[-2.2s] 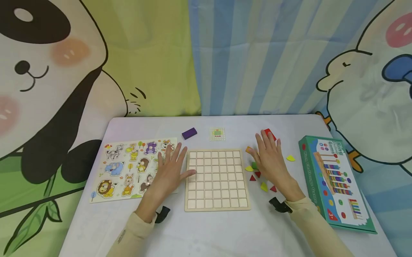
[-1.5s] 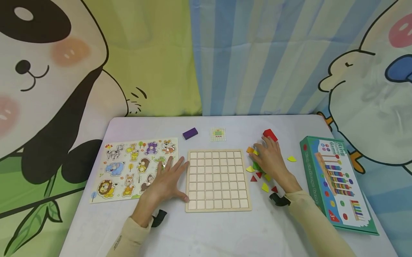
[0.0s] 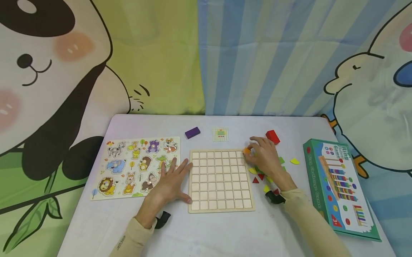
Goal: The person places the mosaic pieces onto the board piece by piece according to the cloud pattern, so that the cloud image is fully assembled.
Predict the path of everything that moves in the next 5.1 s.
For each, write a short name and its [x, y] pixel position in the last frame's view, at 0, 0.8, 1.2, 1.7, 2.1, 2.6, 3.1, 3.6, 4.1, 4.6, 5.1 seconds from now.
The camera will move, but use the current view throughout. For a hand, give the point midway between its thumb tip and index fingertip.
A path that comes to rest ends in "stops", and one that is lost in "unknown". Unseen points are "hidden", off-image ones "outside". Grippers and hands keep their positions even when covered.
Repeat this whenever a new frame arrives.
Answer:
orange square tile: [247, 151] [219, 161] stops
right hand: [246, 153] [218, 163] [217, 164] [220, 163] [234, 159] [255, 157] [255, 156] [257, 155] [256, 154] [254, 155] [248, 154]

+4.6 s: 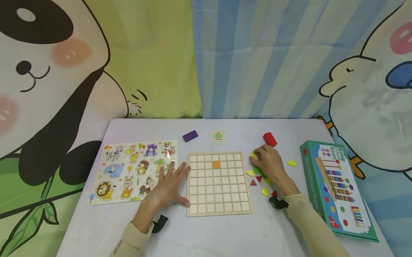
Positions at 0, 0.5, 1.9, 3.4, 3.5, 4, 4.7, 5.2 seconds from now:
yellow quarter-circle tile: [254, 155] [248, 155] [223, 164] stops
right hand: [252, 157] [245, 156] [221, 166] [274, 155] [277, 155] [290, 162] [290, 162] [283, 161]

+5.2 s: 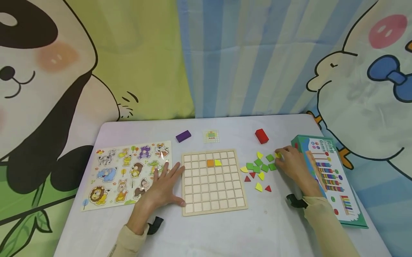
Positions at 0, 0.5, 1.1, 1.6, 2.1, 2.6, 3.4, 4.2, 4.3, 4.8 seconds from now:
yellow quarter-circle tile: [278, 154] [278, 155] [278, 155] [257, 152] [232, 161] [227, 168] stops
right hand: [275, 157] [277, 157] [275, 156] [253, 154] [229, 163] [224, 170] [222, 172] [229, 168] [233, 166] [260, 157]

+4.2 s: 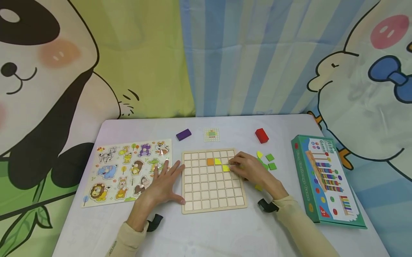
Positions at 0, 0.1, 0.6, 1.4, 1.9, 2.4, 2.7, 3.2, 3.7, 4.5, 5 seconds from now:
yellow quarter-circle tile: [261, 175] [261, 175] [261, 175] [261, 175] [261, 175] [261, 174] [262, 173] [263, 174] [265, 176] [263, 177] [253, 168]
right hand: [229, 167] [233, 165] [260, 156] [267, 170] [259, 183] [260, 178] [260, 177] [261, 178] [262, 179] [261, 180] [252, 173]

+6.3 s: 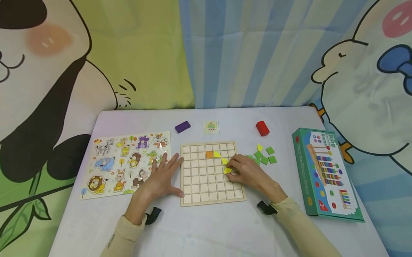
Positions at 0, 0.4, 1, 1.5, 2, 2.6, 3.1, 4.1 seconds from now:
right hand: [226, 172] [224, 173] [225, 172] [225, 171] [226, 171] [229, 168] [251, 157] [257, 155]

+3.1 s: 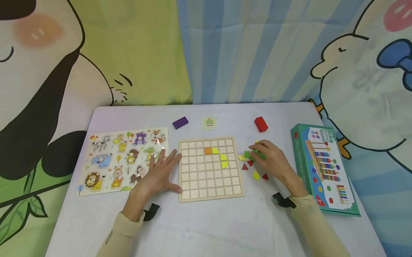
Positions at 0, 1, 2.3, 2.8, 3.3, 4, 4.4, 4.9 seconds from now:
green square tile: [257, 150] [258, 150] [259, 151] [254, 147] [228, 148] [216, 158] stops
right hand: [249, 153] [256, 151] [260, 154] [255, 151] [229, 151] [216, 159] [217, 160] [242, 150]

